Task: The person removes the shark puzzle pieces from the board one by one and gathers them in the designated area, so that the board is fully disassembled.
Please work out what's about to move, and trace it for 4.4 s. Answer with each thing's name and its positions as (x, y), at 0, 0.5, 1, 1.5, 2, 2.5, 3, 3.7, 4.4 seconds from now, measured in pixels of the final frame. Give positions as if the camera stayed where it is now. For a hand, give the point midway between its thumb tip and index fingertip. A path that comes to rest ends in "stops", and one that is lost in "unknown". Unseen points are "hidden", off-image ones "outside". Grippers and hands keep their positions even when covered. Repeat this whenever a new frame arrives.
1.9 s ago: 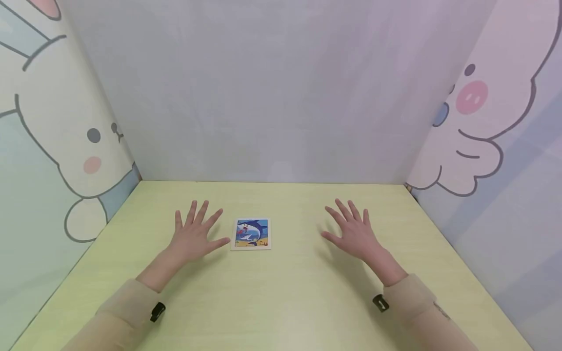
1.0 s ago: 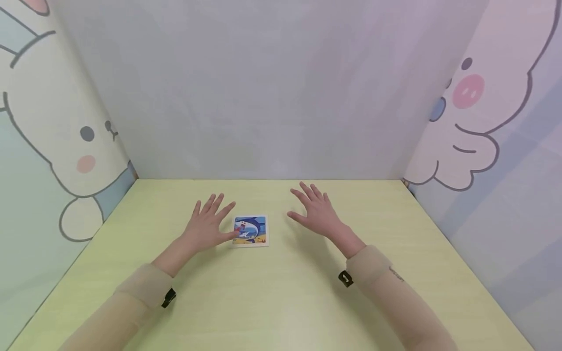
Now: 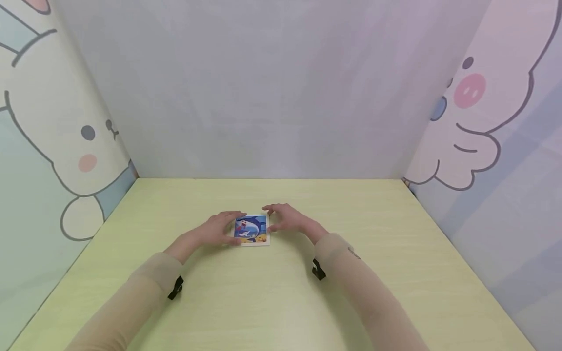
right hand: (264, 221) (262, 224) (262, 223) (261, 223) (262, 224) (261, 223) (261, 222) (263, 217) (272, 212)

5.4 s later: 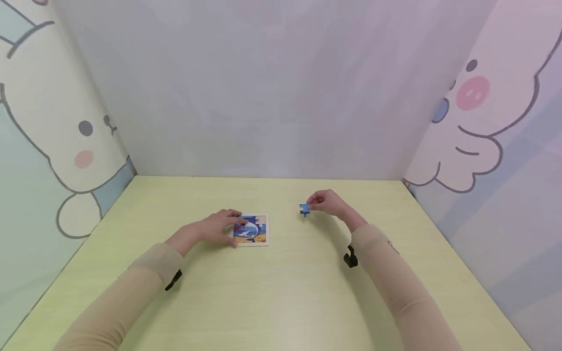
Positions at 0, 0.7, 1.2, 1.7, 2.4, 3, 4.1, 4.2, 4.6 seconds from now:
light blue corner puzzle piece: (305, 209) (316, 206) stops
right hand: (308, 207) (321, 205) (321, 204) (312, 201) (284, 204) (259, 216) (256, 224) stops

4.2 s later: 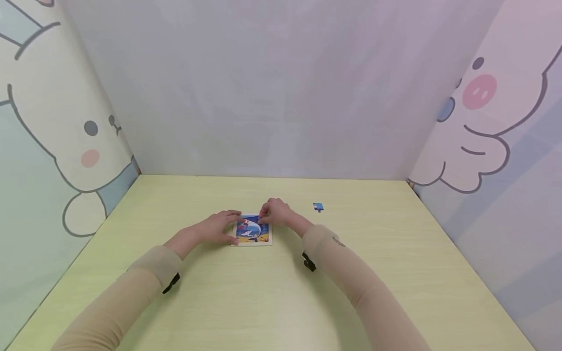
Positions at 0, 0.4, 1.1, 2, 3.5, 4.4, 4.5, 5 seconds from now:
dark blue edge puzzle piece: (253, 218) (253, 218) (252, 217) (252, 218) (282, 202) (302, 203) stops
right hand: (258, 223) (258, 221) (254, 220) (254, 218) (284, 203) (305, 203) stops

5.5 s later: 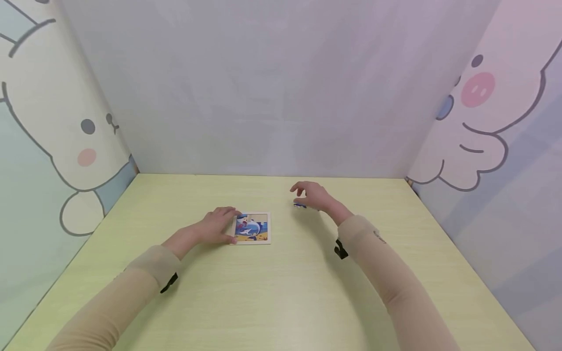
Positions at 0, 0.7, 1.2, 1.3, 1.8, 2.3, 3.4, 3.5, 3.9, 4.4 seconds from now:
right hand: (293, 197) (262, 207) (248, 217) (247, 219) (244, 223) (244, 223) (241, 215) stops

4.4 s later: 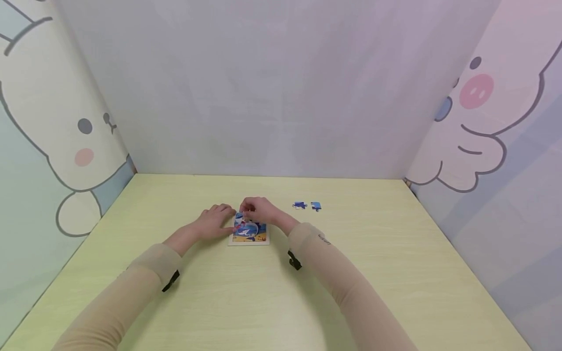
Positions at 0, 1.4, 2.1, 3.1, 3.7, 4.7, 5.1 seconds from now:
blue and white corner puzzle piece: (240, 216) (274, 204) (285, 203) stops
left hand: (234, 222) (234, 223) (235, 223) (238, 226) (240, 228) (242, 233) unknown
right hand: (240, 214) (275, 201) (286, 201) (270, 210) (262, 227) stops

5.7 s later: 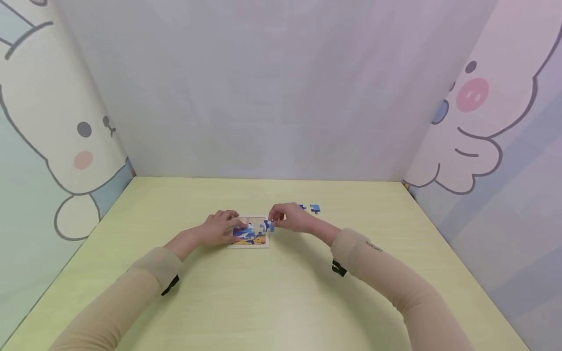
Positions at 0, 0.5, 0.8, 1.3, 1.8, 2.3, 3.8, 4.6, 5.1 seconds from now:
blue puzzle piece with white stripe: (267, 225) (283, 222) (299, 218) (317, 218) (319, 222) stops
right hand: (270, 225) (287, 221) (303, 217) (321, 217) (324, 220) (322, 219) (268, 215) (250, 228) (249, 230)

